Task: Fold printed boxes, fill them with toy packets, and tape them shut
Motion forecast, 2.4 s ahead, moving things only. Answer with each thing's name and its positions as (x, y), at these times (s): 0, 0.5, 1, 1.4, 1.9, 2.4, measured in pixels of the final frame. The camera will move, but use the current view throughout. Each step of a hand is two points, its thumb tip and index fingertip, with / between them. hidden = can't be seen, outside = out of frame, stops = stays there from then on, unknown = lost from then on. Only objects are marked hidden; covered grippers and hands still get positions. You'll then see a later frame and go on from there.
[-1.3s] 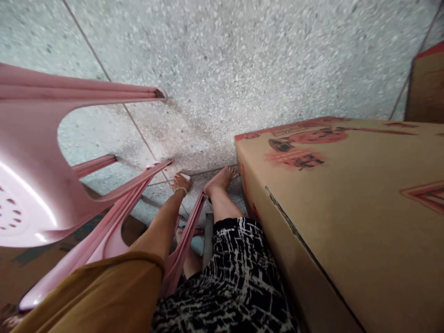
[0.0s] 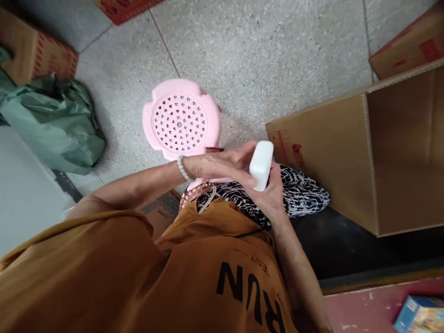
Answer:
white rectangular power bank: (261, 166) (292, 200) (340, 303) (333, 306) outside outside
black cable: hidden hidden (217, 197) (263, 212) outside outside
left hand: (253, 181)/(265, 160) (186, 196)/(172, 205) (289, 229)/(294, 220) (308, 236)/(299, 226) outside unknown
right hand: (241, 180)/(256, 162) (269, 212)/(285, 203) (320, 298)/(341, 318) (314, 297)/(330, 314) outside outside

